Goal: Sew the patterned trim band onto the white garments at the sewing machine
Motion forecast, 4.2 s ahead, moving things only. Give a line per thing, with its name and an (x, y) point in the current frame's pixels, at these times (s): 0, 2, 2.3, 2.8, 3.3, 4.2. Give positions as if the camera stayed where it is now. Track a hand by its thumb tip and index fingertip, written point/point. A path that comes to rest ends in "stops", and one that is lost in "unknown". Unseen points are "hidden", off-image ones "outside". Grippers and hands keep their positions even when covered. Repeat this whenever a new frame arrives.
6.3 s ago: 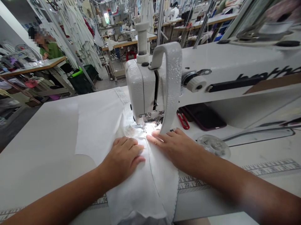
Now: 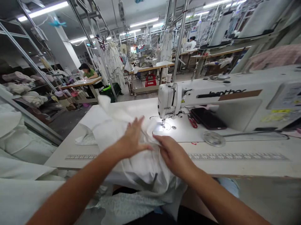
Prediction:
white garment with patterned trim: (132, 150) (120, 143) (129, 146) (119, 144) (118, 146) (117, 139)
left hand: (151, 142)/(143, 116) (120, 79)/(125, 68) (135, 136)/(138, 129) (143, 158)/(144, 158) (136, 176)/(143, 175) (143, 156)/(145, 157)
right hand: (161, 145)/(150, 135) (159, 164)/(145, 163) (156, 151)/(151, 150) (147, 152)/(141, 155) (141, 166)/(139, 171) (144, 174)/(156, 178)

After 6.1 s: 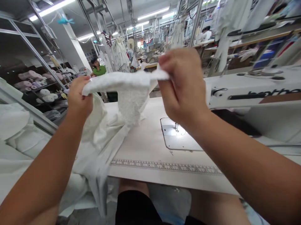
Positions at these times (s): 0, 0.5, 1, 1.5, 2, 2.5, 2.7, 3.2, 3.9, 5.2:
white garment with patterned trim: (113, 119) (124, 138) (133, 124) (136, 127) (134, 126) (137, 126) (137, 124) (137, 124) (133, 124) (136, 123)
left hand: (95, 101)/(99, 95) (167, 144)/(168, 138) (171, 123)/(173, 123) (174, 140)/(175, 143) (175, 137)/(176, 141) (175, 137)/(175, 142) (176, 137)/(175, 141) (179, 134)/(178, 138) (182, 138)/(176, 133) (181, 136)/(177, 139)
right hand: (158, 78)/(150, 78) (182, 157)/(173, 154) (190, 144)/(187, 138) (185, 145)/(179, 138) (186, 143)/(180, 137) (186, 142)/(182, 139) (186, 143)/(181, 137) (190, 138)/(179, 137) (183, 133)/(180, 134) (190, 137)/(189, 140)

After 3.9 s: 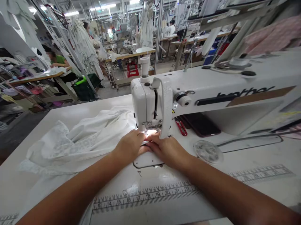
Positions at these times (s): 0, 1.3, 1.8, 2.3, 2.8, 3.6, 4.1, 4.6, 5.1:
white garment with patterned trim: (85, 142) (88, 141) (87, 141) (89, 139) (89, 137) (90, 136) (88, 139) (93, 149) (92, 156)
left hand: (150, 147)/(144, 141) (148, 147)/(144, 151) (143, 150)/(149, 149) (141, 143)/(146, 142) (141, 143)/(144, 144) (141, 138)/(144, 139) (136, 140)/(142, 138) (122, 176)/(134, 164) (141, 145)/(141, 148)
right hand: (151, 141)/(148, 142) (158, 143)/(158, 147) (162, 143)/(158, 147) (160, 140)/(153, 139) (160, 141)/(156, 142) (156, 142)/(161, 146) (160, 143)/(158, 144) (157, 151)/(145, 142) (151, 156)/(143, 152)

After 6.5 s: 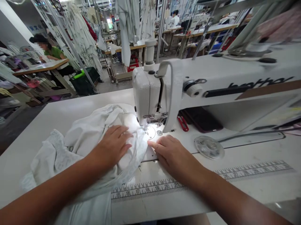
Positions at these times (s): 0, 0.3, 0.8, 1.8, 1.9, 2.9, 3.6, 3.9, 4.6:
white garment with patterned trim: (92, 150) (90, 156) (102, 201) (53, 203) (50, 212) (50, 220) (83, 177) (85, 168) (92, 170)
left hand: (130, 147)/(132, 141) (92, 199)/(99, 197) (121, 154)/(119, 137) outside/(128, 209) outside/(126, 212) unknown
right hand: (158, 150)/(147, 146) (145, 191)/(134, 190) outside outside outside outside outside unknown

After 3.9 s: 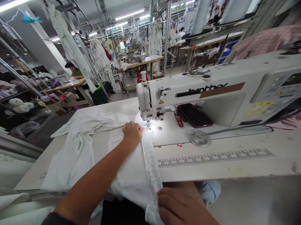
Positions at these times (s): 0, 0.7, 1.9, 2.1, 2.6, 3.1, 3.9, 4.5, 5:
white garment with patterned trim: (106, 150) (112, 146) (108, 145) (109, 144) (111, 138) (115, 134) (114, 135) (104, 154) (105, 157)
left hand: (143, 128)/(141, 131) (142, 129)/(138, 129) (157, 166)/(160, 159) (156, 167)/(160, 161) (153, 152)/(158, 148) (146, 132)/(149, 133) (148, 169)/(154, 165) outside (155, 205)/(158, 198)

